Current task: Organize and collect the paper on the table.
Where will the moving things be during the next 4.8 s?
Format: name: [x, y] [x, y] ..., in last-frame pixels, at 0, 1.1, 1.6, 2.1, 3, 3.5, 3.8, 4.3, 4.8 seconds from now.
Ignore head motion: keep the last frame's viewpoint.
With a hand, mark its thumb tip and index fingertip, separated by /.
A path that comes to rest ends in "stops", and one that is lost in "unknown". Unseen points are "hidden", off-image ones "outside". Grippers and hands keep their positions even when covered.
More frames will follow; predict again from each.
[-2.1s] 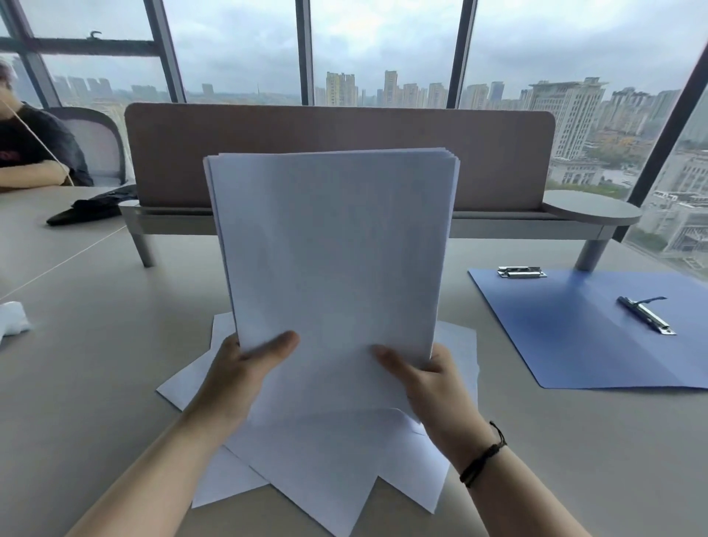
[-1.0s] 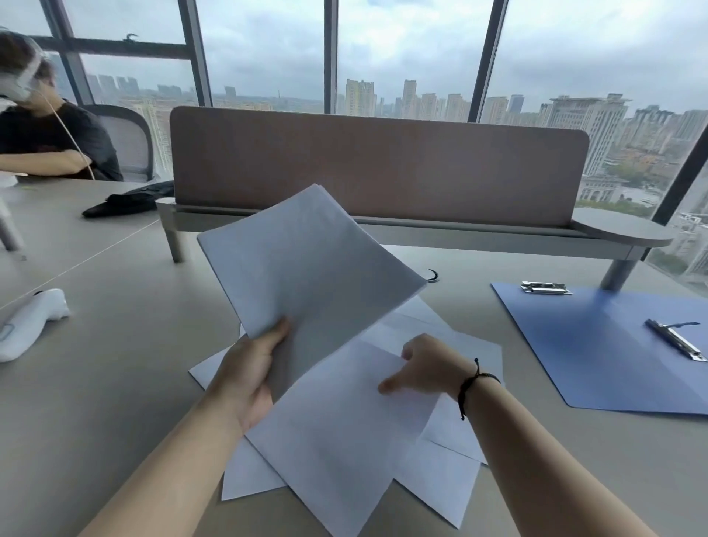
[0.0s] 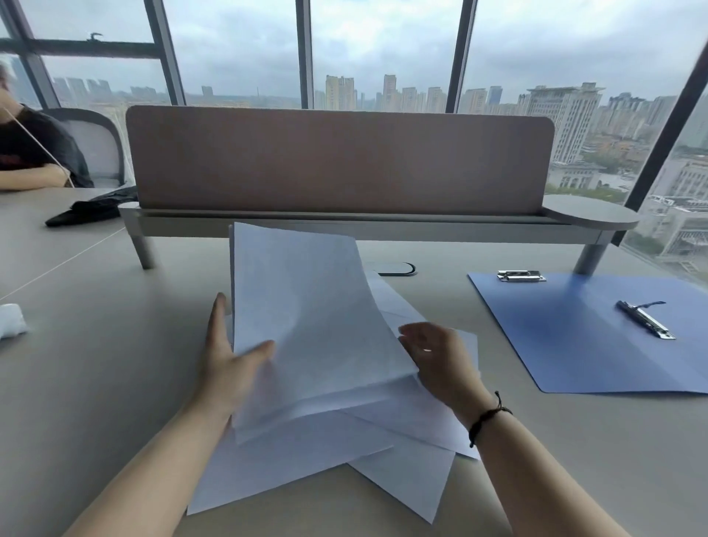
stack of white paper: [310, 323] [322, 315] [344, 368] [340, 260] [248, 272] [295, 288] [301, 287] [336, 282] [271, 264]
white paper sheet: [282, 454] [282, 454] [282, 454] [282, 454] [282, 454] [295, 432] [384, 288] hidden hidden
left hand: [273, 342]/[229, 292] [276, 339]/[277, 321] [303, 366]/[305, 348] [268, 320]/[274, 300] [248, 325]/[254, 325] [265, 327]/[273, 320] [260, 320]/[263, 312] [296, 332]/[280, 299] [258, 322]/[270, 318]
right hand: [401, 340]/[395, 336] [409, 368]/[389, 343] [394, 382]/[385, 376] [406, 321]/[394, 298] [396, 327]/[384, 336] [374, 379]/[376, 389] [410, 331]/[390, 323] [383, 343]/[371, 337] [393, 327]/[377, 334]

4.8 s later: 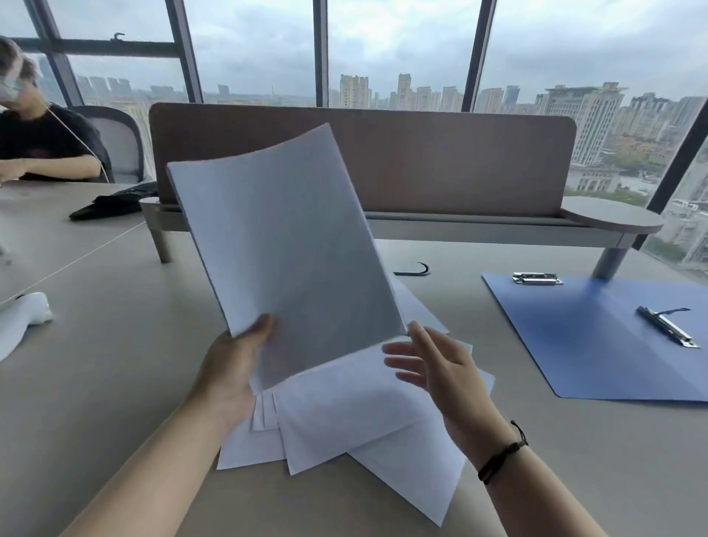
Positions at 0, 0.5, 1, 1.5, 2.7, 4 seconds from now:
stack of white paper: [288, 260] [265, 272] [274, 278] [295, 292] [301, 294] [360, 350]
left hand: [274, 317]/[286, 313] [269, 326]/[270, 318] [273, 326]/[278, 319] [293, 338]/[298, 328] [283, 335]/[293, 326] [316, 352]/[312, 324]
right hand: [408, 326]/[391, 332] [417, 337]/[428, 333] [425, 329]/[436, 327] [402, 333]/[400, 338] [458, 315]/[420, 314] [408, 347]/[399, 351]

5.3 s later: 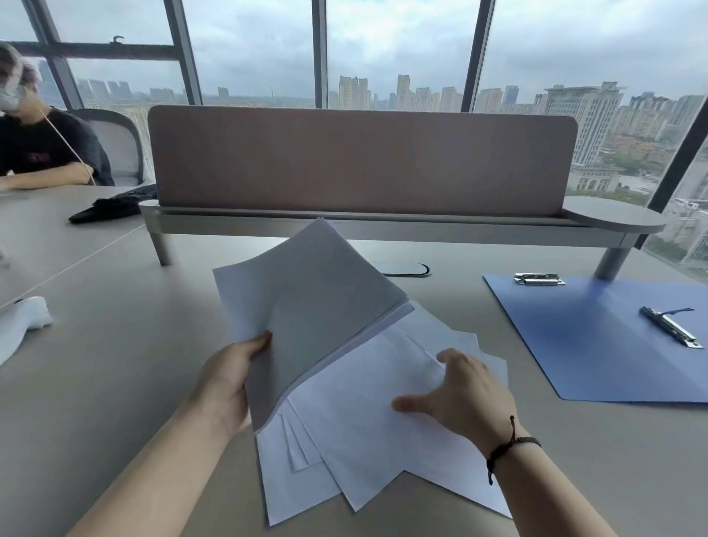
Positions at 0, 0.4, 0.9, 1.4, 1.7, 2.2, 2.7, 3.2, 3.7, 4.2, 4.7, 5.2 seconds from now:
stack of white paper: [308, 310] [319, 321] [323, 331] [321, 329] [330, 326] [335, 256] [348, 279] [257, 253] [281, 287] [296, 292] [302, 297] [302, 296]
white paper sheet: [365, 421] [365, 421] [367, 438] [362, 436] [406, 329] hidden hidden hidden hidden hidden hidden hidden
white paper sheet: hidden hidden hidden hidden hidden [340, 427] [340, 427] [340, 427] [340, 427] [348, 386] [341, 392] [347, 386]
left hand: [275, 335]/[290, 333] [281, 338]/[292, 335] [282, 338]/[285, 330] [281, 332]/[285, 324] [282, 330]/[287, 319] [281, 311]/[252, 257] [306, 336]/[316, 325] [248, 309]/[262, 302] [280, 333]/[288, 337] [287, 335]/[302, 333] [293, 339]/[309, 336] [291, 338]/[303, 335]
right hand: [388, 403]/[435, 371] [391, 393]/[440, 339] [404, 389]/[441, 346] [429, 380]/[419, 375] [419, 366]/[406, 348] [410, 329]/[398, 307] [396, 347]/[387, 337] [425, 332]/[421, 330] [381, 372]/[418, 330] [349, 441]/[380, 345] [367, 420]/[370, 343] [404, 367]/[387, 355]

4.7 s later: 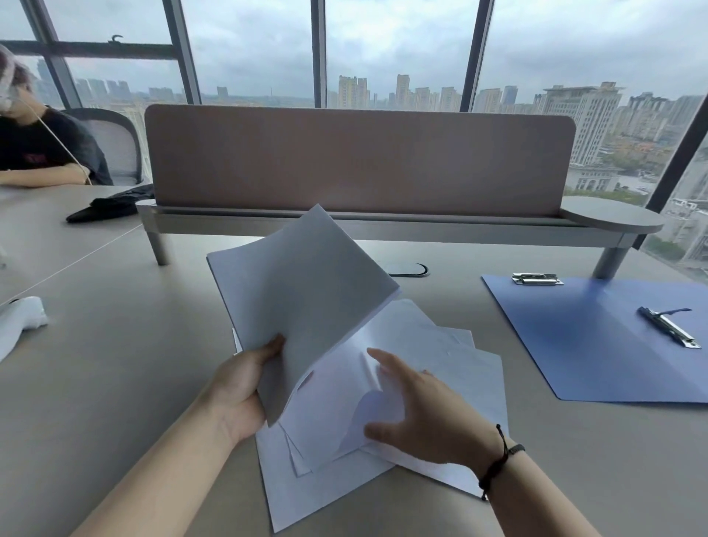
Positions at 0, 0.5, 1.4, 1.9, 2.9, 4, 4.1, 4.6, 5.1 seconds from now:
stack of white paper: [299, 297] [299, 296] [358, 319] [349, 282] [296, 296] [326, 304] [328, 301] [346, 254] [301, 267]
white paper sheet: hidden hidden [327, 447] [327, 447] [327, 447] [374, 413] [333, 419] hidden hidden
left hand: [290, 339]/[306, 336] [288, 339]/[300, 336] [308, 344]/[314, 333] [303, 331]/[296, 303] [277, 329]/[281, 324] [281, 330]/[284, 322] [284, 330]/[287, 321] [282, 312]/[244, 254] [274, 323]/[281, 318]
right hand: [364, 420]/[367, 344] [401, 367]/[384, 355] [441, 318]/[419, 308] [414, 328]/[401, 317] [421, 331]/[431, 325] [413, 348]/[399, 341] [407, 345]/[391, 342] [395, 350]/[385, 342] [392, 351]/[399, 352]

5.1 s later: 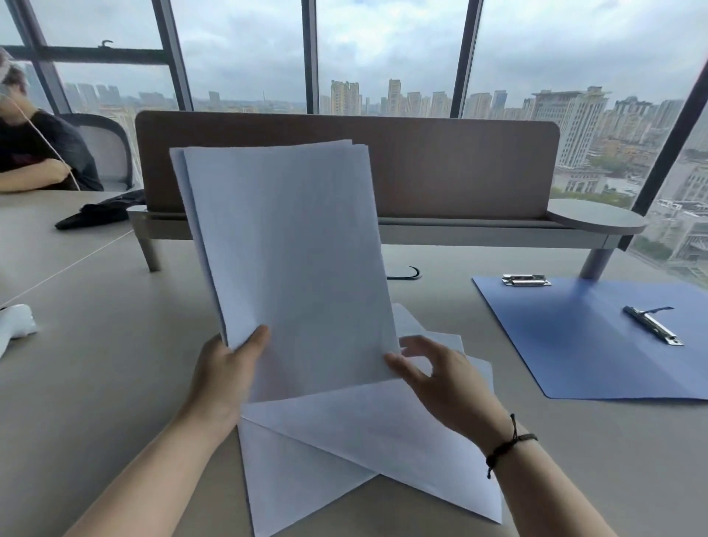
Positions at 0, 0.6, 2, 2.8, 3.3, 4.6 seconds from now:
stack of white paper: [293, 271] [275, 274] [346, 253] [275, 288] [280, 289] [328, 285]
white paper sheet: [297, 471] [297, 471] [297, 471] [297, 471] [304, 441] [420, 296]
left hand: [267, 327]/[273, 322] [264, 329]/[270, 319] [278, 326]/[242, 275] [261, 328]/[267, 322] [264, 328]/[268, 320] [283, 333]/[291, 321]
right hand: [384, 353]/[391, 354] [398, 393]/[451, 376] [392, 336]/[380, 326] [397, 338]/[392, 351] [388, 347]/[400, 341] [415, 324]/[405, 324]

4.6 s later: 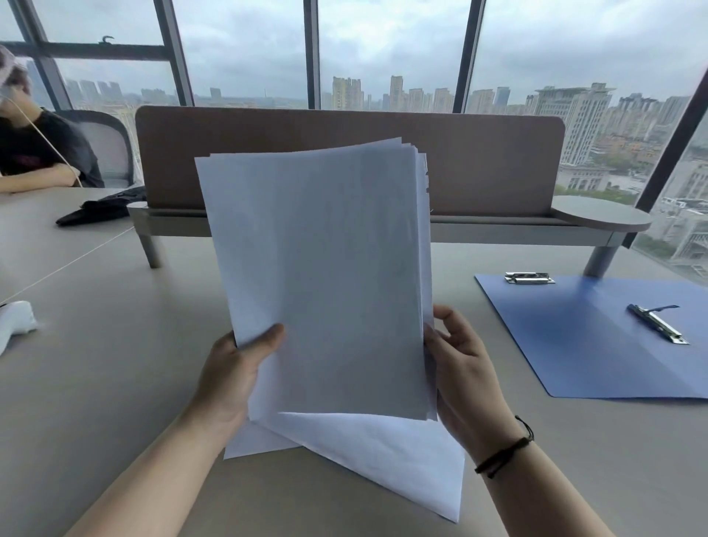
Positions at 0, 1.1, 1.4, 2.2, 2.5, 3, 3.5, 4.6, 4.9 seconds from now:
stack of white paper: [330, 282] [338, 278] [332, 277] [293, 281] [308, 291] [321, 290] [330, 277] [333, 278] [344, 278]
white paper sheet: [387, 452] [387, 452] [387, 452] [372, 433] [370, 407] hidden hidden hidden hidden
left hand: [284, 330]/[292, 318] [303, 334]/[308, 327] [289, 336]/[296, 327] [269, 325]/[273, 315] [279, 330]/[283, 319] [288, 336]/[289, 323] [291, 328]/[258, 269] [291, 332]/[300, 327] [301, 333]/[311, 329]
right hand: [418, 322]/[408, 322] [383, 349]/[371, 349] [375, 353]/[369, 365] [427, 364]/[424, 376] [418, 348]/[408, 334] [404, 341]/[393, 344] [390, 355]/[380, 337] [382, 356]/[370, 354] [386, 355]/[371, 352]

